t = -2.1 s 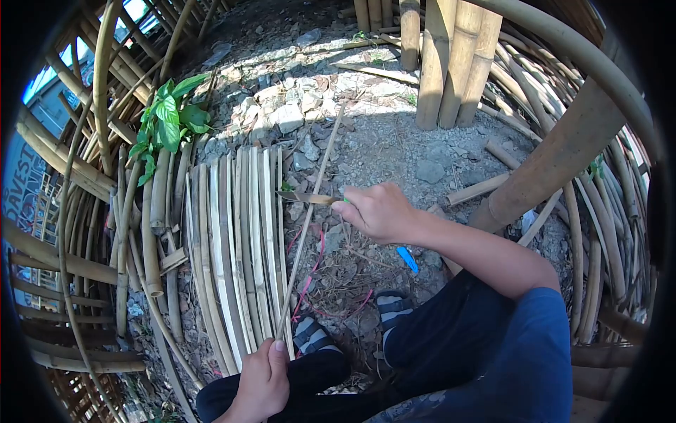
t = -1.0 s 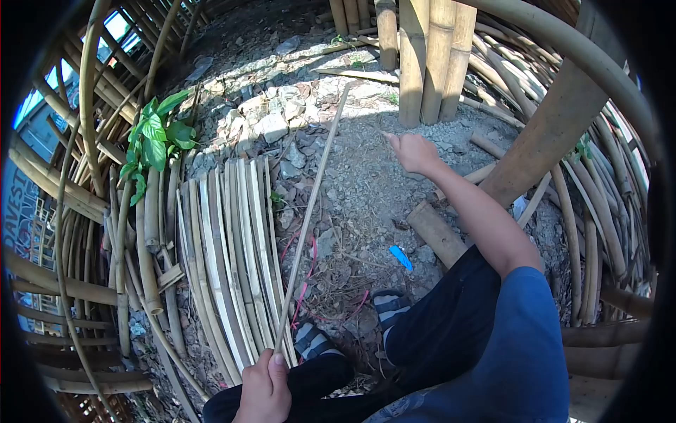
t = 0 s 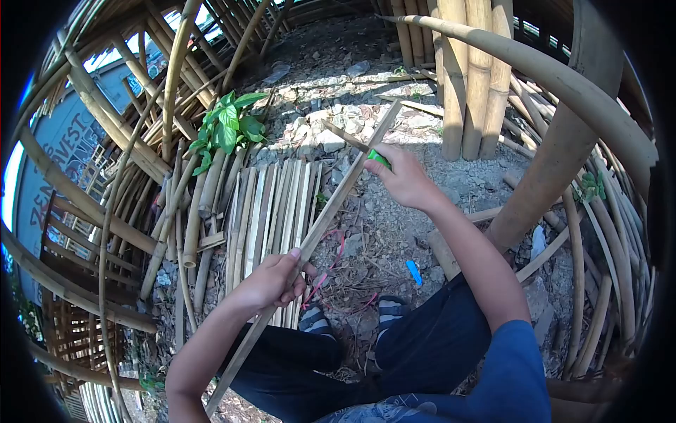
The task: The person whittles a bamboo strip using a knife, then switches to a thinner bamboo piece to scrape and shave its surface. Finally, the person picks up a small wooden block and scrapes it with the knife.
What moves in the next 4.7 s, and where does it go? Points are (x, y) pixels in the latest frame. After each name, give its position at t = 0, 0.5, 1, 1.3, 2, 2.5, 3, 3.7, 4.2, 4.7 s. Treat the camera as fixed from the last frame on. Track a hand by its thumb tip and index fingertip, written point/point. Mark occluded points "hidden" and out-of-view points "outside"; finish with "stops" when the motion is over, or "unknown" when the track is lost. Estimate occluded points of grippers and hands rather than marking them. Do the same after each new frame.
green-handled knife: (361, 147) (396, 140) (358, 168) (346, 159) (306, 230) (326, 211) (348, 198) (350, 190) (355, 189) (349, 200)
long flat bamboo strip: (309, 243) (318, 238) (311, 226) (307, 219) (305, 235) (305, 240) (300, 239) (301, 244) (306, 244) (312, 248)
left hand: (293, 248)/(310, 276) (301, 240)/(322, 271) (300, 221)/(317, 249) (298, 211)/(312, 239) (293, 244)/(309, 263) (292, 257)/(296, 273) (287, 254)/(293, 268) (285, 260)/(293, 279) (286, 263)/(289, 286) (290, 268)/(292, 288)
right hand: (366, 162)/(375, 161) (396, 137)/(396, 155) (361, 177)/(376, 187) (350, 168)/(365, 185) (311, 237)/(332, 242) (329, 217)/(350, 224) (354, 203)/(372, 209) (354, 198)/(372, 206) (356, 193)/(376, 202) (356, 204)/(373, 214)

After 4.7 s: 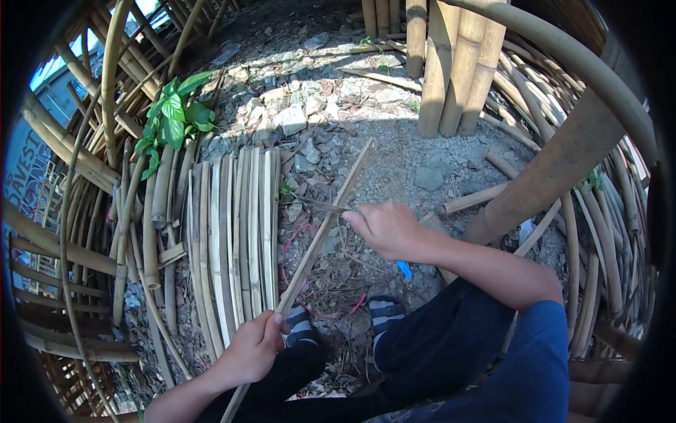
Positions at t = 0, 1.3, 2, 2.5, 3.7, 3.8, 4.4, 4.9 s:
green-handled knife: (337, 209) (387, 146) (375, 168) (428, 154) (318, 231) (305, 272) (316, 241) (353, 181)
long flat bamboo strip: (299, 280) (313, 278) (307, 283) (286, 278) (289, 285) (287, 287) (288, 287) (298, 290)
left hand: (277, 314)/(284, 334) (275, 337)/(279, 357) (278, 341)/(277, 353) (263, 325)/(266, 339) (269, 305)/(289, 332) (268, 305)/(289, 331) (268, 309)/(287, 336) (273, 323)/(286, 350)
right hand: (349, 215)/(369, 224) (394, 151)/(408, 170) (384, 175)/(400, 188) (432, 159)/(451, 170) (329, 239)/(355, 241) (314, 277)/(341, 273) (327, 249)/(352, 251) (360, 182)/(379, 194)

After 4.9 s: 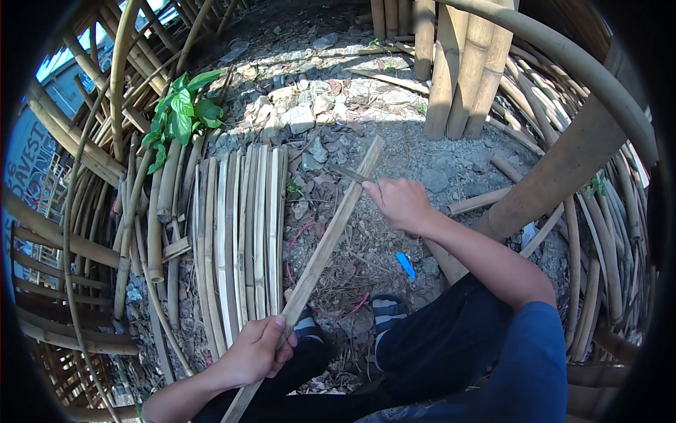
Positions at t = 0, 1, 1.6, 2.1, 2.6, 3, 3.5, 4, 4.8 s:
green-handled knife: (361, 179) (378, 163) (356, 182) (418, 138) (336, 211) (309, 258) (343, 191) (314, 251) (365, 157)
long flat bamboo strip: (306, 283) (310, 270) (314, 267) (321, 259) (284, 258) (291, 272) (292, 272) (288, 275) (300, 275)
left hand: (280, 315)/(292, 343) (276, 316)/(286, 345) (278, 315)/(287, 342) (267, 325)/(279, 353) (260, 289)/(283, 318) (272, 287)/(290, 320) (269, 297)/(284, 329) (269, 298)/(285, 330) (266, 314)/(282, 351)
right hand: (369, 180)/(387, 193) (389, 168)/(404, 180) (369, 187)/(387, 200) (427, 145)/(433, 163) (346, 218)/(371, 225) (316, 268)/(343, 264) (349, 203)/(372, 212) (324, 256)/(350, 251) (367, 175)/(384, 187)

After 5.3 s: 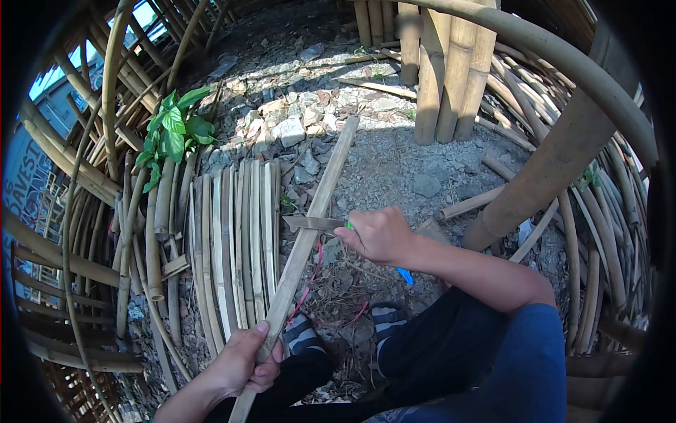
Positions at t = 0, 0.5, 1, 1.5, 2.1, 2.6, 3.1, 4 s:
green-handled knife: (328, 223) (345, 193) (368, 158) (378, 155) (433, 123) (307, 268) (294, 278) (286, 324)
long flat bamboo strip: (289, 279) (296, 275) (304, 274) (312, 265) (296, 258) (275, 288) (278, 291) (282, 307)
left hand: (260, 320)/(279, 356) (262, 323)/(275, 363) (266, 329)/(281, 364) (269, 329)/(278, 366) (252, 322)/(262, 365) (258, 309)/(279, 333) (262, 307)/(277, 339) (269, 310)/(275, 345)
right hand: (339, 229)/(364, 231) (359, 199)/(376, 207) (378, 165)/(393, 177) (383, 160)/(398, 172) (442, 130)/(447, 151) (316, 284)/(341, 280) (298, 293)/(325, 295) (294, 333)/(319, 328)

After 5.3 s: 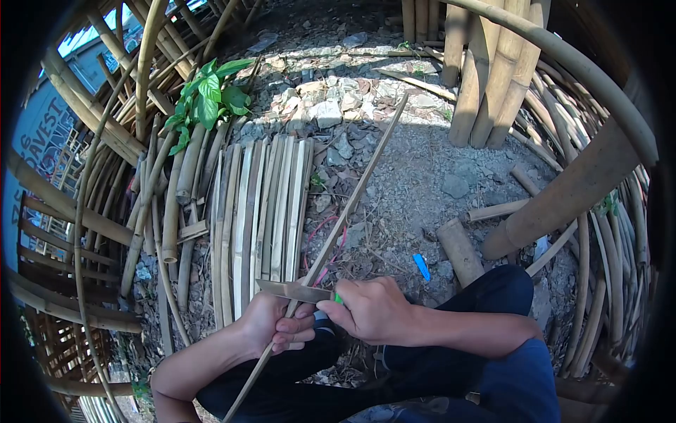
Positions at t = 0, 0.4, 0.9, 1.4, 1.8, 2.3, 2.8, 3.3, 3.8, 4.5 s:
green-handled knife: (311, 294) (357, 214) (386, 177) (364, 218) (347, 242) (374, 197) (442, 139) (455, 135) (471, 108) (405, 130)
long flat bamboo strip: (316, 269) (314, 270) (317, 269) (317, 259) (324, 260) (331, 256) (354, 255) (325, 263) (337, 396) (261, 240)
left hand: (303, 287)/(295, 314) (300, 292)/(291, 320) (292, 289)/(290, 329) (291, 292)/(280, 331) (298, 292)/(288, 329) (294, 300)/(283, 338) (306, 307)/(295, 345) (304, 277)/(304, 324) (330, 377)/(340, 419) (302, 204)/(285, 223)
right hand: (323, 305)/(347, 302) (368, 225)/(385, 241) (395, 189)/(407, 212) (369, 231)/(392, 237) (356, 253)/(381, 258) (384, 209)/(402, 223) (445, 142)/(451, 164) (462, 138)/(469, 157) (479, 126)/(477, 145) (410, 145)/(400, 107)

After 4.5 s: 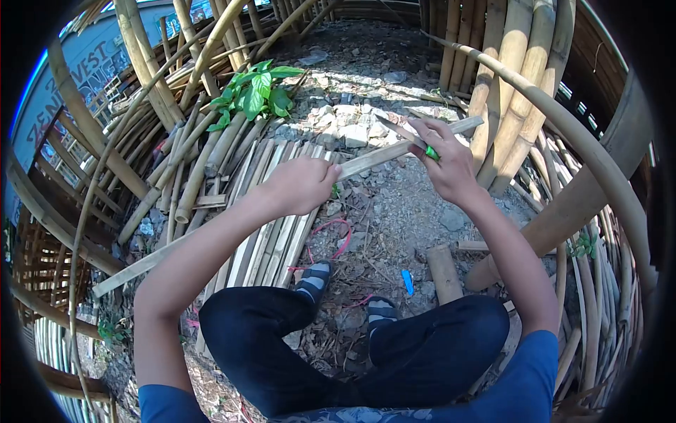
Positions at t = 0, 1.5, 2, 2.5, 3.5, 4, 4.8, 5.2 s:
green-handled knife: (413, 137) (408, 170) (417, 148) (446, 134) (361, 188) (351, 190) (350, 193) (353, 185)
long flat bamboo strip: (301, 185) (382, 161) (387, 148) (409, 130) (372, 161) (375, 155) (378, 164) (376, 158)
left hand: (338, 166)/(319, 182) (372, 206)/(368, 200) (368, 190)/(375, 200) (335, 202)/(341, 217) (346, 198)/(339, 200) (349, 189)/(347, 193) (346, 198)/(342, 203) (347, 192)/(342, 200)
right hand: (414, 147)/(412, 123) (386, 186)/(396, 186) (390, 162)/(398, 169) (433, 133)/(429, 134) (366, 193)/(376, 200) (353, 196)/(372, 196) (353, 200)/(367, 203) (355, 191)/(374, 192)

